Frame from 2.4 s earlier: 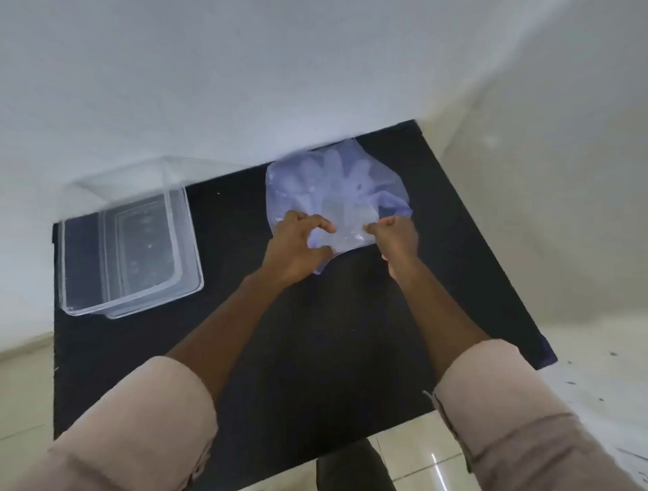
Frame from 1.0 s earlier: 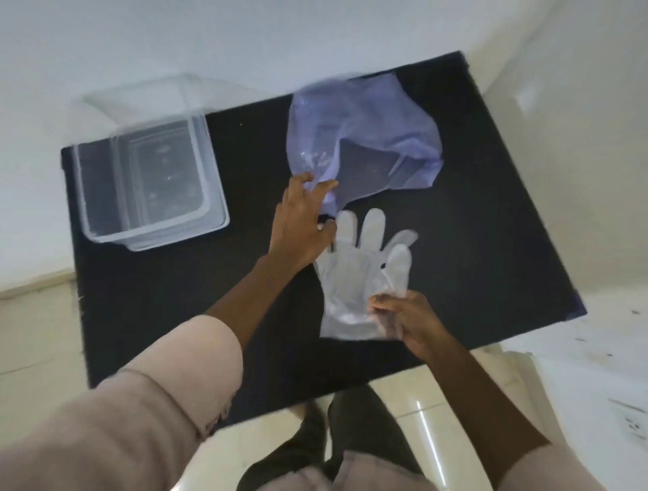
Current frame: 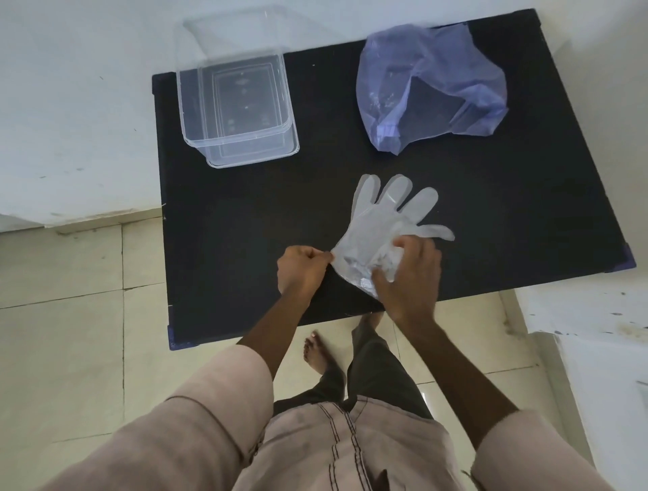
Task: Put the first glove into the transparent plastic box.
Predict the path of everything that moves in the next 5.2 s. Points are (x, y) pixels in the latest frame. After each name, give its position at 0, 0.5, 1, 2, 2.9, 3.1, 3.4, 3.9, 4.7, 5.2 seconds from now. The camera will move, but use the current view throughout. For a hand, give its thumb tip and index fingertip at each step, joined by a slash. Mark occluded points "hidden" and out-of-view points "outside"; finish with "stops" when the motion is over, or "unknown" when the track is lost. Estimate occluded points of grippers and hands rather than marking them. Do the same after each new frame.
clear plastic glove: (379, 233) (384, 230) (385, 235) (383, 233) (383, 232) (383, 231) (384, 233) (385, 229) (446, 207) (494, 181)
left hand: (330, 253)/(329, 260) (307, 246)/(321, 246) (295, 250)/(310, 247) (333, 274)/(328, 253) (358, 307)/(352, 256) (351, 305)/(338, 257) (347, 297)/(332, 256) (366, 303)/(349, 259) (368, 303)/(350, 258) (369, 308)/(351, 256)
right hand: (371, 266)/(400, 243) (353, 250)/(356, 253) (327, 248)/(339, 250) (375, 245)/(371, 252) (365, 247)/(370, 250) (367, 245)/(371, 252) (368, 245)/(372, 253) (378, 243)/(382, 252) (493, 170)/(492, 176) (561, 120)/(559, 126)

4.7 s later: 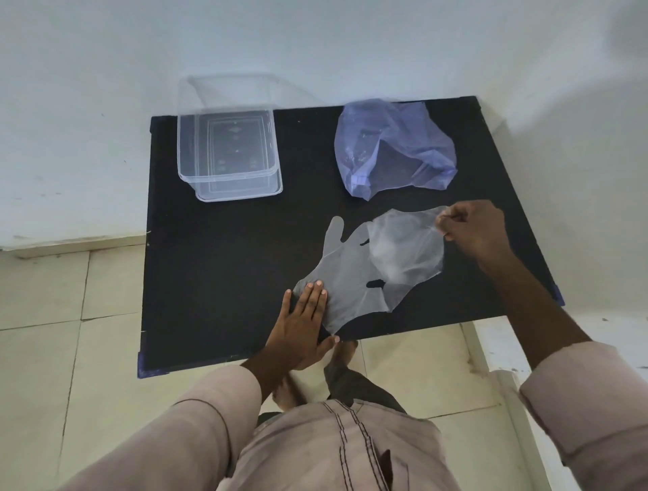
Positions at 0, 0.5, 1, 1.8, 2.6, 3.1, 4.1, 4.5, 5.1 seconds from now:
clear plastic glove: (407, 246) (444, 227) (475, 211) (455, 222) (434, 261) (347, 271) (239, 146) (208, 89) outside
left hand: (340, 331)/(324, 289) (340, 335)/(325, 287) (341, 332)/(326, 287) (466, 260)/(453, 228) (396, 207)/(401, 209) (288, 218)/(287, 211) (179, 98)/(194, 105) (157, 24)/(165, 28) outside
right hand: (443, 218)/(442, 223) (488, 184)/(488, 188) (545, 177)/(537, 182) (487, 195)/(493, 196) (459, 193)/(458, 181) (362, 189)/(362, 198) (263, 91)/(255, 89) (229, 29)/(221, 26) outside

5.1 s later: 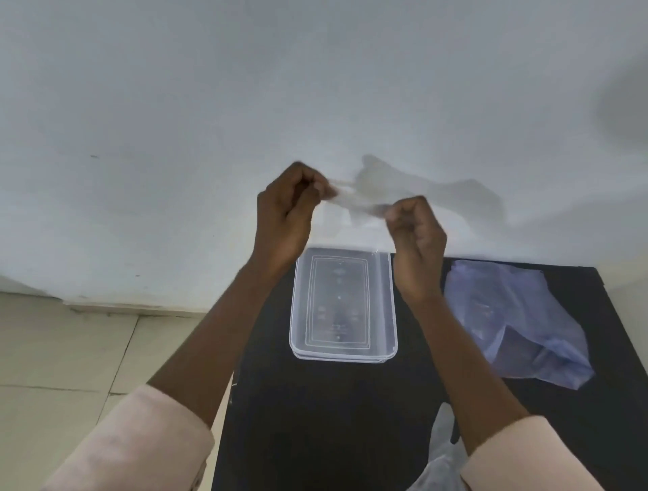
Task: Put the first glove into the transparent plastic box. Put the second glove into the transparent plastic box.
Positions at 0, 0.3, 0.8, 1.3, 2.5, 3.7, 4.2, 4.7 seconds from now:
clear plastic glove: (354, 213) (355, 241) (341, 279) (341, 299) (339, 305) stops
clear plastic glove: (446, 470) (446, 470) (446, 470) (446, 470) (446, 470) outside outside outside
left hand: (313, 191)/(321, 194) (315, 274)/(321, 277) (321, 313)/(317, 309) (326, 337)/(315, 336) outside outside outside outside
right hand: (388, 215)/(388, 217) (367, 286)/(363, 288) (362, 317)/(359, 318) (380, 339)/(365, 335) outside outside outside outside

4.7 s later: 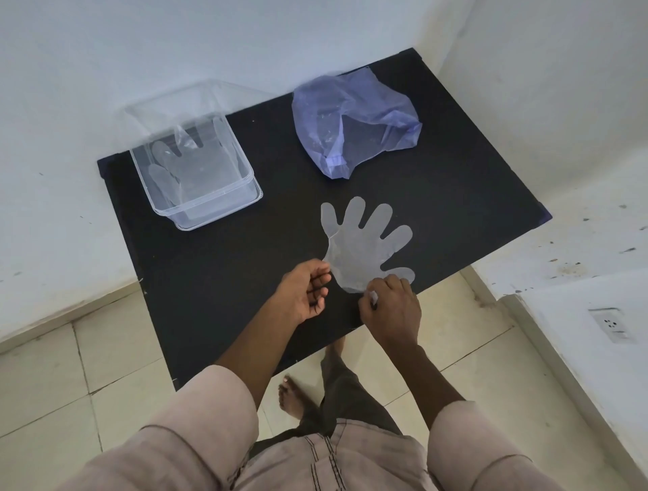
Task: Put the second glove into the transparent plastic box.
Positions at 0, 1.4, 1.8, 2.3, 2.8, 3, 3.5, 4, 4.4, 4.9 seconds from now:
clear plastic glove: (360, 251) (330, 242) (306, 260) (279, 269) (264, 246) (254, 242) (251, 236) (268, 245) (268, 236) (246, 186)
left hand: (329, 269)/(332, 274) (288, 239)/(290, 243) (250, 230)/(251, 241) (223, 249)/(218, 240) (218, 241)/(193, 226) (232, 235)/(197, 216) (272, 282)/(233, 210) (213, 235)/(189, 194) (207, 209)/(217, 201) (180, 143)/(188, 146)
right hand: (365, 294)/(369, 293) (351, 260)/(354, 255) (321, 243)/(324, 240) (293, 228)/(287, 233) (250, 217)/(264, 212) (227, 238)/(235, 244) (252, 232)/(254, 226) (265, 209)/(258, 216) (274, 197)/(269, 206) (258, 125)/(250, 126)

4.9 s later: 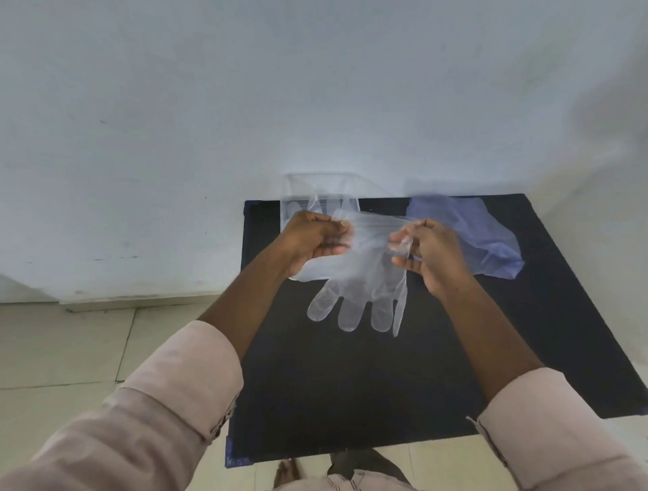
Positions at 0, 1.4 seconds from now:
clear plastic glove: (362, 266) (322, 204)
left hand: (347, 227)/(349, 229) (310, 232)/(308, 241)
right hand: (410, 233)/(406, 234) (347, 225)/(344, 231)

